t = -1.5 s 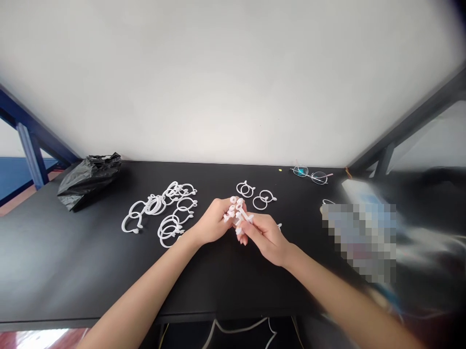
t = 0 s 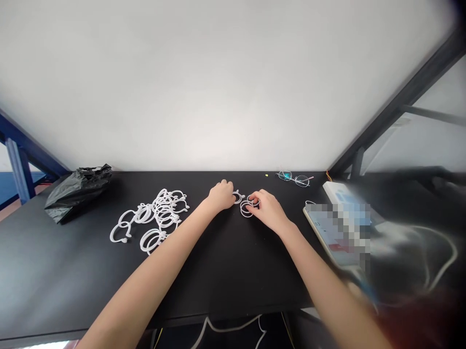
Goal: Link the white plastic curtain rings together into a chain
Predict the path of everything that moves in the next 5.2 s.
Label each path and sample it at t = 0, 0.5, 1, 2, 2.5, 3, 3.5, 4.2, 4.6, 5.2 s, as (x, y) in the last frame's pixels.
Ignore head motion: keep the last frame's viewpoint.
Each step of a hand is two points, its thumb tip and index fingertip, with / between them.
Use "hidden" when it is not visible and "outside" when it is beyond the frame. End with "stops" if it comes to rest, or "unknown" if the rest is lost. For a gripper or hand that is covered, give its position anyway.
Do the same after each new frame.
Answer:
bunch of white curtain rings: (248, 207) (250, 205) (243, 215) (235, 212) (236, 210) stops
pair of white curtain rings: (237, 197) (222, 197) (213, 196) (225, 205) (226, 205) (225, 208) (226, 208) (226, 210) hidden hidden
left hand: (233, 196)/(233, 193) (227, 195)/(226, 189) (221, 195)/(219, 189) (238, 202)/(235, 203) (237, 199)/(234, 198) (235, 200)/(236, 197) (237, 200)/(236, 198) (236, 204)/(235, 201) (238, 202)/(238, 202) (243, 205)/(241, 204)
right hand: (249, 207)/(249, 204) (250, 205)/(253, 200) (248, 216)/(249, 217) (240, 210)/(237, 209) (238, 208)/(239, 205) stops

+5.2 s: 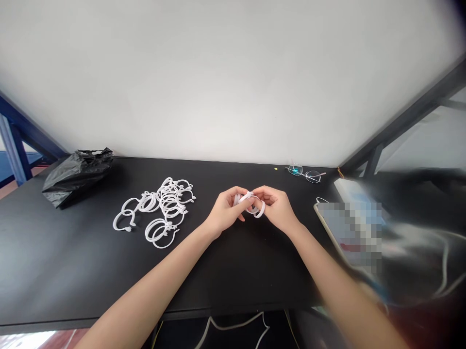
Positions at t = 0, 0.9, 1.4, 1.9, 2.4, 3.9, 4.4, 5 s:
bunch of white curtain rings: (252, 204) (245, 200) (243, 199) (241, 196) (247, 200) (244, 202) (246, 202) (249, 207)
left hand: (258, 199)/(254, 198) (249, 199)/(241, 187) (251, 196)/(244, 184) (256, 202)/(249, 184) (262, 212)/(260, 193) (252, 197)/(244, 183) (248, 194)/(248, 185) (247, 194)/(257, 189)
right hand: (250, 199)/(250, 198) (249, 199)/(252, 196) (255, 193)/(253, 190) (251, 190)/(245, 192) (246, 198)/(239, 189) (244, 205)/(246, 203) stops

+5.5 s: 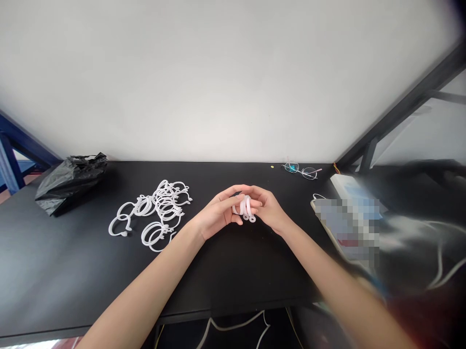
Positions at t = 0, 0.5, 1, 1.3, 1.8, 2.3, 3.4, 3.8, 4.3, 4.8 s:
bunch of white curtain rings: (245, 207) (245, 207) (244, 209) (244, 209) (244, 208) (244, 208) (244, 207) (245, 204) (253, 204) (257, 212)
left hand: (246, 195)/(252, 189) (246, 196)/(251, 191) (242, 199)/(249, 192) (244, 199)/(250, 192) (244, 199)/(246, 192) (245, 197)/(245, 194) (246, 193)/(246, 198) (243, 194)/(245, 195) stops
right hand: (243, 207)/(238, 196) (248, 205)/(244, 200) (245, 206)/(245, 201) (243, 205)/(246, 199) (242, 201)/(246, 198) (243, 204)/(246, 200) (244, 202)/(245, 197) (246, 200)/(244, 196) (247, 195)/(246, 194) (238, 203)/(239, 198)

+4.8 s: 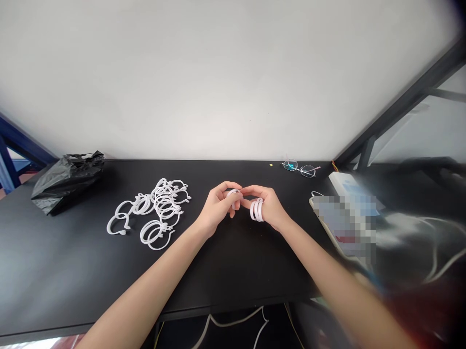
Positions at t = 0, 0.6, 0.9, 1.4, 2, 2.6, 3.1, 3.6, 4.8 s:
bunch of white curtain rings: (256, 209) (259, 208) (259, 205) (260, 208) (265, 206) (265, 205) (263, 203) (262, 202) (270, 201)
pair of white curtain rings: (233, 195) (236, 198) (239, 196) (236, 197) (236, 197) (245, 197) (251, 196) (251, 195) (245, 189)
left hand: (244, 194)/(243, 191) (240, 192)/(239, 191) (243, 191)/(240, 191) (241, 189)/(239, 193) (241, 188)/(236, 192) (245, 191)/(240, 195) (249, 196)/(247, 198) (253, 204)/(246, 199) (244, 191)/(247, 188)
right hand: (237, 201)/(238, 196) (240, 195)/(243, 196) (244, 191)/(245, 191) (241, 194)/(245, 194) (244, 191)/(245, 191) (245, 189)/(246, 192) (247, 187)/(247, 192) (247, 186)/(249, 190) (252, 184)/(246, 185)

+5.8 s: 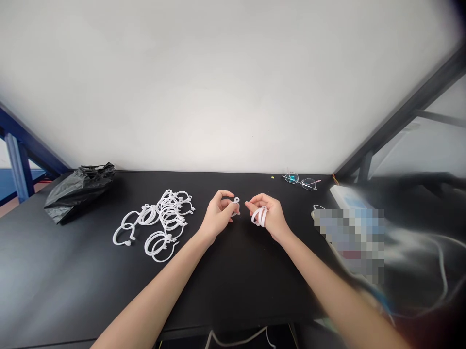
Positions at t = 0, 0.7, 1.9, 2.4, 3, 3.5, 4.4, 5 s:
bunch of white curtain rings: (259, 216) (243, 213) (243, 209) (236, 215) (235, 213) (239, 221) (238, 215) (240, 205)
left hand: (240, 204)/(234, 197) (248, 208)/(241, 200) (249, 213)/(243, 208) (235, 215)/(243, 208) (241, 215)/(242, 212) (240, 226)/(240, 224) (247, 215)/(244, 225) (182, 195)/(176, 183)
right hand: (243, 205)/(249, 206) (245, 211)/(248, 199) (243, 211)/(242, 206) (235, 236)/(234, 216) (229, 232)/(235, 218) (235, 219)/(231, 228) (245, 221)/(241, 242) (237, 214)/(246, 221)

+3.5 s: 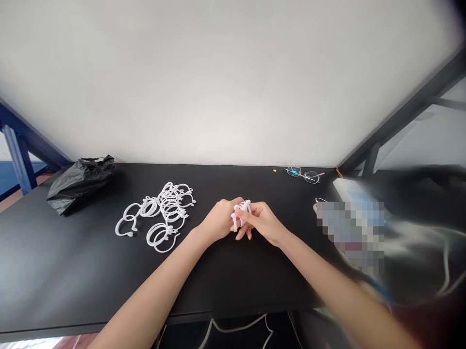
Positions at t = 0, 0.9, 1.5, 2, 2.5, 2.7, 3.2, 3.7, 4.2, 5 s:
pile of white curtain rings: (162, 214) (162, 214) (169, 215) (203, 213) (222, 212) (222, 212) (231, 208) (237, 216) (240, 220) (240, 218)
bunch of white curtain rings: (240, 213) (239, 207) (242, 198) (241, 201) (250, 206) (249, 206) hidden hidden hidden hidden
left hand: (241, 218)/(241, 217) (248, 207)/(246, 217) (183, 188)/(177, 175) (223, 196)/(218, 186) (171, 211)/(162, 198) (162, 219)/(155, 202) (236, 216)/(229, 193) (236, 215)/(236, 205) (238, 216)/(233, 199) (234, 198)/(232, 212)
right hand: (236, 211)/(232, 221) (246, 213)/(242, 234) (238, 206)/(247, 213) (241, 209)/(254, 215) (243, 201)/(246, 205) (242, 202)/(244, 206) (241, 204)/(241, 208) (237, 202)/(241, 188) (249, 195)/(247, 198) (246, 207)/(241, 194)

